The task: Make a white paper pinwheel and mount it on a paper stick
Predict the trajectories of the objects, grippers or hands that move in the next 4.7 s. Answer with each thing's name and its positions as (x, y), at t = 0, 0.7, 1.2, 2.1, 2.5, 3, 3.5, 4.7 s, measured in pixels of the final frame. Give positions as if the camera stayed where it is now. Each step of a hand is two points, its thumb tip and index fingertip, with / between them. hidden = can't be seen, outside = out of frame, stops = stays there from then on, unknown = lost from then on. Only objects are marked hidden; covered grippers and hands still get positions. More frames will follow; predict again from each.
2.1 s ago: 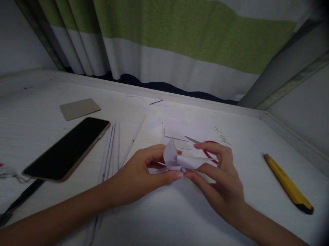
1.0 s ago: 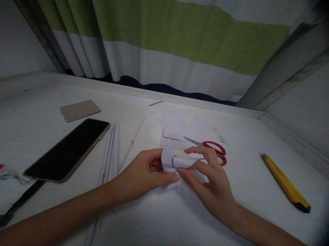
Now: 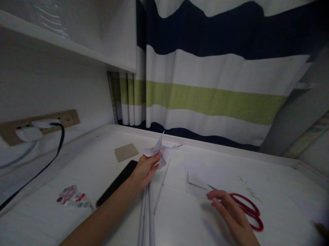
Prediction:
white paper pinwheel: (157, 151) (149, 145) (138, 136) (249, 183) (253, 198) (262, 205) (265, 208) (264, 211)
thin white paper stick: (162, 184) (162, 184) (179, 182) (269, 171) (269, 185) (267, 186) (268, 188) (303, 216)
left hand: (163, 154)/(161, 149) (153, 147)/(152, 144) (140, 137)/(140, 137) (243, 184)/(255, 179) (246, 193)/(262, 188) (255, 197)/(274, 192) (254, 200)/(273, 195) (260, 209)/(275, 195)
right hand: (215, 200)/(212, 198) (170, 166)/(172, 162) unknown

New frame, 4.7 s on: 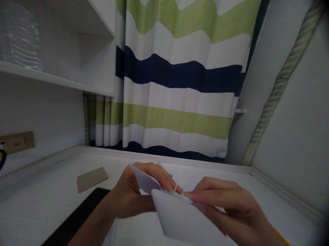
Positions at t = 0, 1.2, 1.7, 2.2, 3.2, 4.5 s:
white paper pinwheel: (172, 208) (170, 177) (170, 167) (174, 163) (164, 163) (152, 153)
thin white paper stick: (198, 207) hidden (203, 211) (202, 213) (162, 210) (142, 206)
left hand: (169, 207)/(173, 193) (168, 184)/(163, 173) (165, 176)/(167, 165) (147, 149)/(169, 160) (167, 166)/(169, 169) (157, 156)/(156, 167)
right hand: (197, 208)/(181, 196) (185, 199)/(180, 211) (183, 184)/(178, 189) (184, 179)/(182, 184) (170, 185)/(166, 189) (143, 234)/(141, 230)

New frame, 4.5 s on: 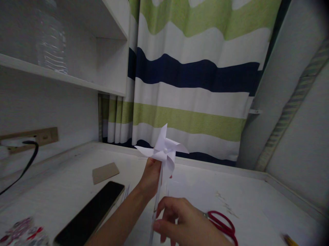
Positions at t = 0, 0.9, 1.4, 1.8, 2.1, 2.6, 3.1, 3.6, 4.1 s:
white paper pinwheel: (165, 150) (172, 159) (173, 161) (175, 162) (180, 166) (183, 171) (185, 173) (186, 175) (190, 180)
thin white paper stick: (157, 200) (157, 206) (157, 206) (156, 205) (155, 206) (157, 210) (159, 210) (159, 211) (160, 208)
left hand: (170, 154)/(168, 165) (175, 163)/(171, 178) unknown
right hand: (156, 227)/(154, 223) (197, 169)/(194, 160) (197, 172)/(196, 166) (195, 173)/(190, 174) (198, 176)/(196, 162) (200, 173)/(191, 170) (201, 174)/(195, 170) (200, 175)/(197, 173) (202, 199)/(199, 175)

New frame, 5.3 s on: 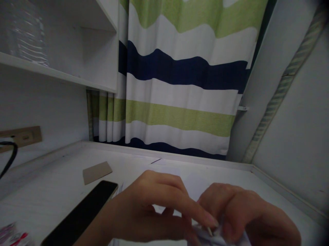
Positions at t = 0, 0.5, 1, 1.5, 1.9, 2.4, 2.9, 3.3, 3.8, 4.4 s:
white paper pinwheel: (218, 239) (220, 239) (199, 193) (183, 159) (183, 165) (193, 164) (195, 160) (191, 155) (191, 162) (199, 193)
thin white paper stick: hidden hidden hidden (155, 207) (162, 212) (184, 212) (186, 205) (181, 204) (176, 194) (176, 179)
left hand: (195, 241)/(216, 226) (195, 235)/(217, 217) (195, 191)/(202, 173) (183, 162)/(186, 159) (184, 164)/(190, 158) (197, 194)/(203, 191) (193, 195)/(199, 192) (190, 187)/(197, 183) (185, 182)/(190, 172) (183, 183)/(193, 179)
right hand: (250, 245)/(229, 239) outside/(228, 229) (206, 197)/(217, 174) (207, 164)/(205, 158) (207, 163)/(205, 156) (213, 158)/(212, 151) (216, 155)/(215, 150) (211, 155)/(211, 151) (213, 159)/(215, 153) (221, 181)/(219, 179)

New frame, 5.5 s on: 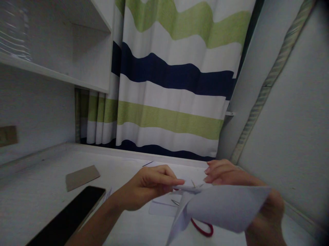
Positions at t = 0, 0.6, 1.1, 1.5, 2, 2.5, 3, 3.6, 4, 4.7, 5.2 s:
white paper pinwheel: (203, 205) (184, 175) (186, 184) (190, 194) (185, 165) (183, 156) (183, 157) (187, 171) (184, 158) (198, 187) (213, 211)
thin white paper stick: (177, 188) (166, 191) (163, 192) (161, 193) (158, 194) (159, 192) (160, 191) (158, 195) (154, 194) (168, 187) (159, 192)
left hand: (173, 189)/(187, 184) (174, 186)/(174, 187) (175, 192)/(173, 195) (178, 198)/(174, 200) (173, 179)/(176, 186) (175, 178)/(180, 170) (173, 181)/(179, 165) (173, 189)/(181, 182) (172, 177)/(179, 164) (181, 190)/(191, 171) (181, 203)/(206, 186)
right hand: (224, 194)/(218, 190) (209, 179)/(208, 172) (236, 209)/(211, 176) (200, 207)/(196, 183) (209, 177)/(201, 162) (202, 164)/(199, 158) (202, 164)/(199, 158) (224, 167)/(207, 160) (210, 162)/(193, 156) (196, 194)/(203, 179) (240, 217)/(221, 202)

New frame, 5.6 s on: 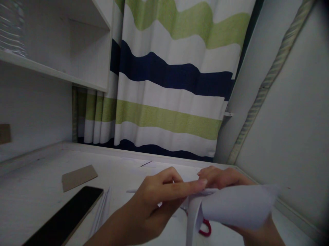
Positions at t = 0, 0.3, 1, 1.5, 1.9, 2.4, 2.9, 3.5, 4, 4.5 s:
white paper pinwheel: (211, 208) (191, 186) (178, 181) (175, 188) (174, 192) (171, 206) (187, 221) (164, 168) (160, 163) (160, 163)
thin white paper stick: (162, 193) (156, 202) (147, 217) (146, 213) (146, 213) hidden hidden (149, 201) (144, 193) (141, 195)
left hand: (182, 200)/(207, 185) (181, 189)/(195, 181) (178, 172)/(184, 176) (177, 177)/(179, 185) (176, 176)/(180, 185) (178, 187)/(174, 197) (184, 212)/(184, 218) (163, 165)/(165, 169) (164, 162)/(161, 174) (162, 162)/(166, 167)
right hand: (224, 217)/(218, 198) (196, 190)/(202, 176) (180, 184)/(186, 177) (176, 191)/(183, 183) (176, 197)/(184, 188) (174, 219)/(184, 204) (197, 212)/(189, 237) (194, 179)/(191, 161) (177, 165)/(178, 166) (176, 166)/(175, 165)

